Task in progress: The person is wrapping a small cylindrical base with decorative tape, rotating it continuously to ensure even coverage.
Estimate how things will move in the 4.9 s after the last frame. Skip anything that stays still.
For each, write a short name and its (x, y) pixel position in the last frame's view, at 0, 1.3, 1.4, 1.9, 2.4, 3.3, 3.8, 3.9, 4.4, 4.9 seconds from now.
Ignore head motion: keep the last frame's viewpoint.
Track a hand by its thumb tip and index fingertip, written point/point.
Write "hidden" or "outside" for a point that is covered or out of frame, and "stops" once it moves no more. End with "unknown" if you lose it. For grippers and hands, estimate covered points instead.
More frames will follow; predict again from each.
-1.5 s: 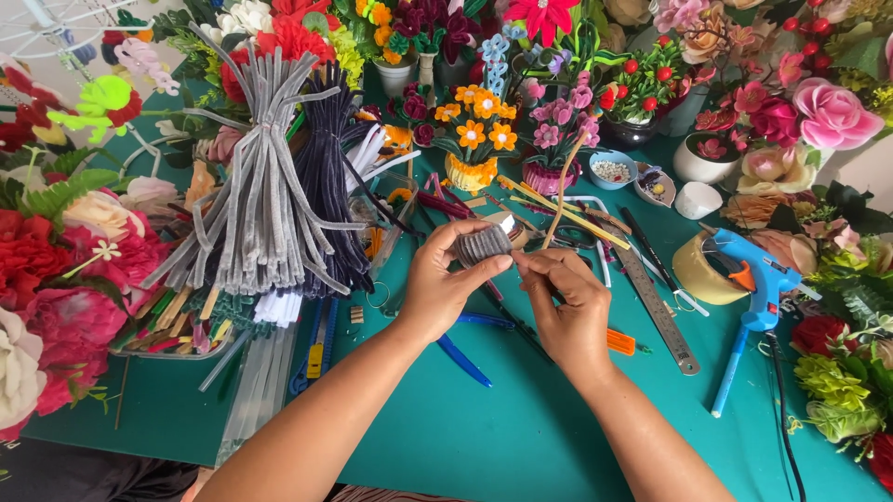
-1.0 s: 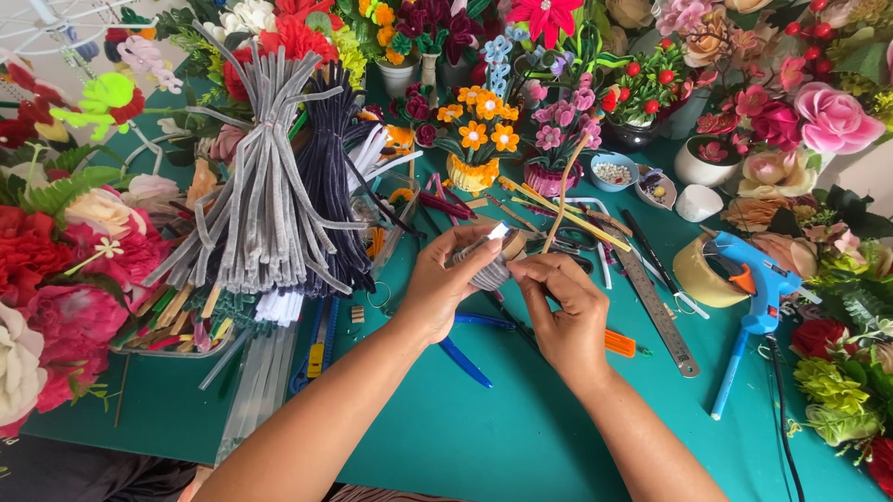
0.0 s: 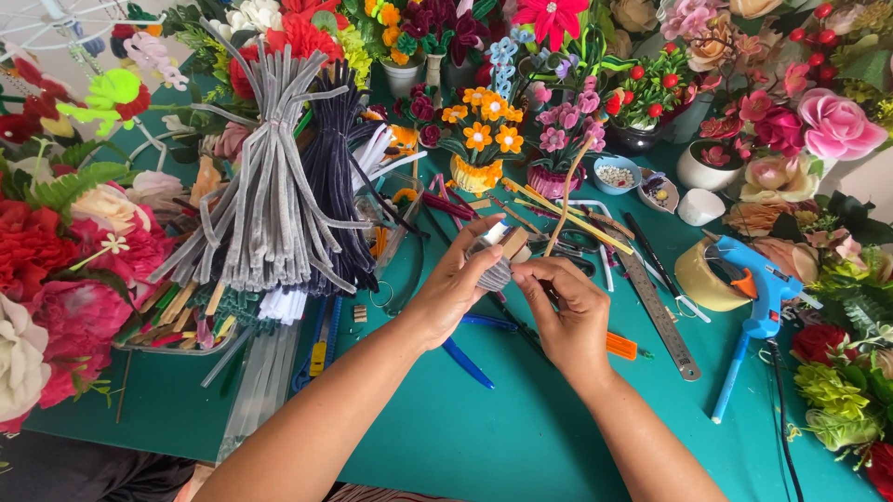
small white cylindrical pot with brown tape and gray strips: (494, 258) (456, 228) (447, 223) (448, 223) (466, 233) (456, 229) (438, 216) (439, 216) (490, 242) (495, 250)
blue-handled cutting pliers: (456, 342) (456, 342) (456, 342) (509, 276) (503, 276) (507, 281) (447, 329) (459, 340) stops
gray pipe cleaner piece: (512, 268) (527, 222) (525, 212) (519, 209) (530, 235) (543, 244) (515, 269) (515, 269) (515, 269) hidden
left hand: (501, 250)/(504, 218) (455, 218)/(452, 186) (444, 212)/(439, 178) (451, 214)/(434, 178) (472, 234)/(456, 188) (467, 227)/(448, 185) (438, 213)/(419, 176) (438, 214)/(417, 175) (508, 267)/(468, 196) (519, 281)/(486, 208)
right hand: (524, 273)/(516, 265) (445, 383)/(459, 310) (448, 368)/(461, 308) (515, 282)/(494, 268) (515, 283)/(493, 273) (504, 281)/(496, 292) (441, 347)/(461, 309) (438, 348)/(459, 307) (530, 271)/(535, 271) (517, 276)/(520, 269)

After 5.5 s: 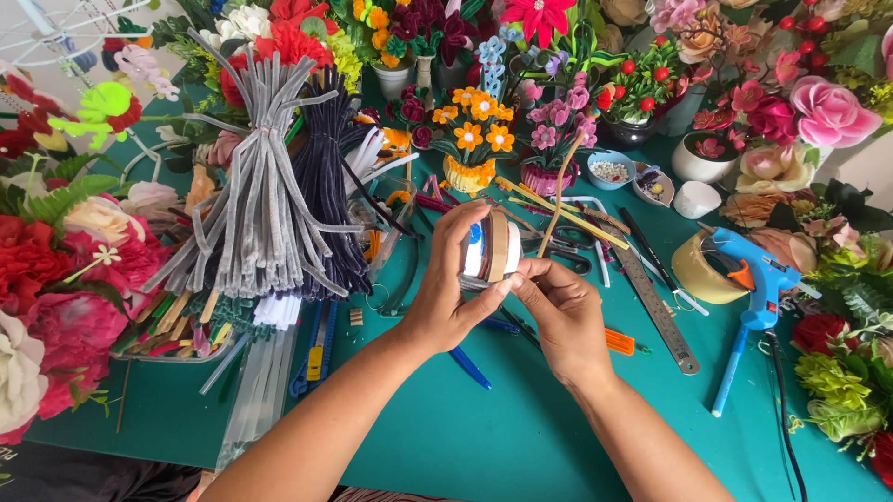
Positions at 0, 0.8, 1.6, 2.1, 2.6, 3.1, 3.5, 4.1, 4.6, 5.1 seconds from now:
small white cylindrical pot with brown tape and gray strips: (490, 251) (494, 247) (485, 246) (480, 253) (442, 221) (456, 234) (469, 241) (482, 241) (490, 254) (490, 273)
gray pipe cleaner piece: hidden hidden hidden hidden hidden (599, 199) (531, 232) (517, 255) (507, 295) (501, 311)
left hand: (507, 284)/(486, 212) (507, 279)/(495, 208) (483, 240)/(489, 194) (486, 243)/(487, 214) (398, 185)/(445, 205) (429, 196)/(448, 205) (456, 211)/(467, 211) (504, 271)/(497, 238) (509, 290)/(500, 223) (498, 320)/(502, 216)
right hand: (507, 277)/(503, 274) (513, 275)/(502, 275) (568, 249)/(572, 209) (515, 269)/(520, 228) (476, 291)/(475, 276) (597, 216)/(592, 213) (557, 248)/(553, 236) (555, 260)/(534, 252) (524, 284)/(505, 277) (508, 311)/(497, 296)

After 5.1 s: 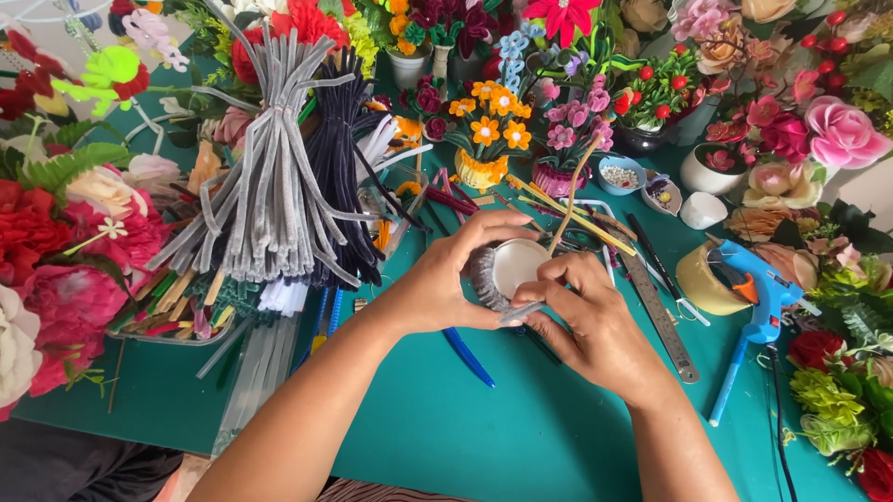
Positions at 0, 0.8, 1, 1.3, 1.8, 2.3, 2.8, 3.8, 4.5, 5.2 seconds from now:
small white cylindrical pot with brown tape and gray strips: (511, 272) (498, 234) (499, 232) (508, 242) (509, 245) (504, 238) (500, 231) (505, 247) (504, 247) (506, 257)
gray pipe cleaner piece: (522, 311) (543, 258) (532, 260) (532, 266) (527, 270) (521, 269) (517, 249) (516, 267) stops
left hand: (516, 320)/(528, 215) (515, 280)/(506, 247) (513, 271)/(506, 255) (512, 265)/(518, 260) (511, 270)/(524, 259) (521, 270)/(519, 263) (522, 252)/(505, 234) (503, 233)/(507, 207) (498, 232)/(507, 211) (519, 261)/(517, 232)
right hand: (524, 311)/(514, 295) (576, 262)/(554, 244) (560, 264)/(552, 245) (554, 267)/(551, 264) (548, 268)/(552, 278) (544, 270)/(535, 269) (531, 273)/(528, 258) (525, 271)/(523, 263) stops

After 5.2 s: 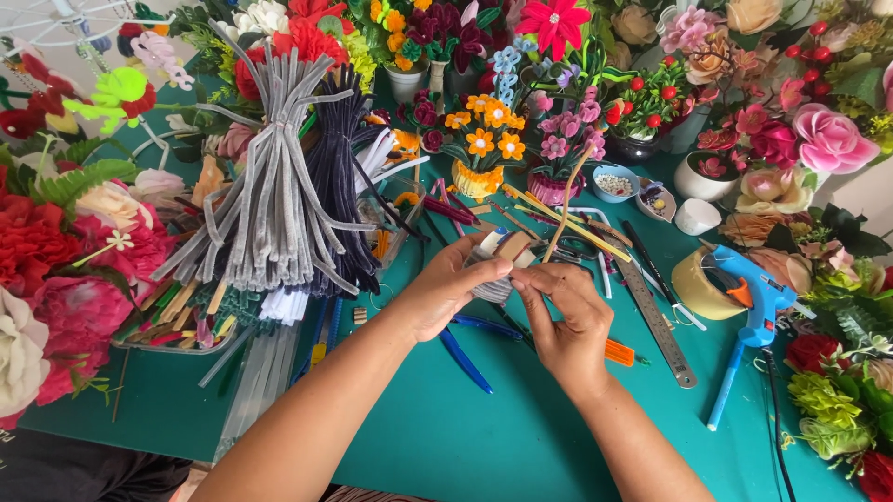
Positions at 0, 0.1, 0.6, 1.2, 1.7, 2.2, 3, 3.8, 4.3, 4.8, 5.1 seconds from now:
small white cylindrical pot with brown tape and gray strips: (500, 264) (495, 268) (464, 235) (460, 229) (466, 235) (462, 234) (451, 223) (491, 254) (497, 255) (498, 256) (512, 247)
blue-handled cutting pliers: (459, 342) (459, 342) (459, 342) (508, 281) (513, 277) (512, 281) (456, 352) stops
gray pipe cleaner piece: (511, 278) (510, 277) (511, 219) (506, 222) (520, 235) (524, 235) hidden hidden hidden hidden hidden
left hand: (511, 267)/(510, 239) (508, 267)/(508, 243) (456, 223)/(467, 210) (465, 229)/(456, 197) (472, 236)/(463, 202) (469, 233)/(461, 200) (462, 232)/(433, 181) (516, 284)/(492, 218) (510, 286)/(501, 216) (512, 288)/(506, 216) (490, 260)/(491, 192)
right hand: (518, 280)/(515, 272) (522, 277)/(519, 270) (455, 374)/(469, 312) (511, 292)/(486, 282) (516, 282)/(492, 280) (505, 285)/(493, 285) (469, 313)/(465, 305) (511, 282)/(518, 272) (510, 283)/(516, 276) (511, 283)/(507, 281) (535, 269)/(523, 268)

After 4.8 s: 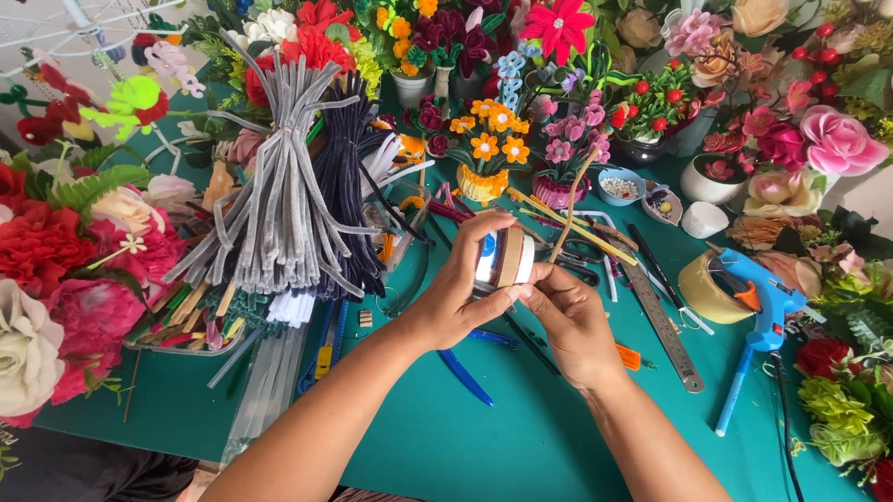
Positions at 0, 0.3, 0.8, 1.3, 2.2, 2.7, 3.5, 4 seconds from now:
small white cylindrical pot with brown tape and gray strips: (502, 258) (516, 249) (502, 245) (502, 250) (499, 250) (483, 235) (485, 247) (503, 252)
gray pipe cleaner piece: hidden hidden hidden hidden hidden hidden (538, 241) (522, 262)
left hand: (516, 289)/(510, 218) (494, 261)/(495, 195) (518, 287)/(500, 209) (516, 286)/(500, 217) (513, 282)/(495, 218) (494, 249)/(481, 209) (500, 250)/(492, 223) (513, 267)/(514, 220)
right hand: (515, 285)/(511, 283) (539, 271)/(527, 270) (532, 277)/(544, 265) (522, 281)/(527, 275) (523, 279)/(528, 275) (523, 281)/(524, 271) (564, 258)/(560, 243) (542, 271)/(537, 261)

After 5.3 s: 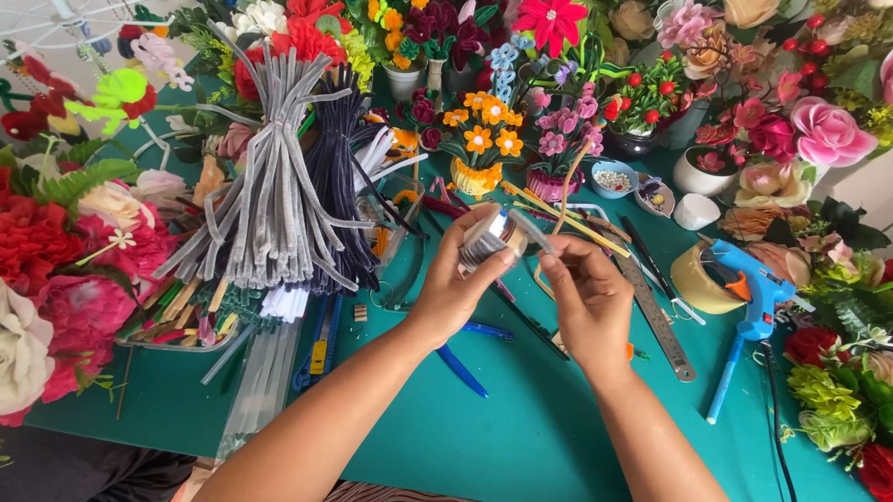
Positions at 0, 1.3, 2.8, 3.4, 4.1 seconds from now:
gray pipe cleaner piece: (533, 231) (511, 253) (518, 261) (579, 257) (606, 221)
right hand: (546, 259)/(547, 240) (531, 268)/(526, 264) (528, 268)/(528, 267) (573, 247)/(545, 267) (613, 224)/(596, 234)

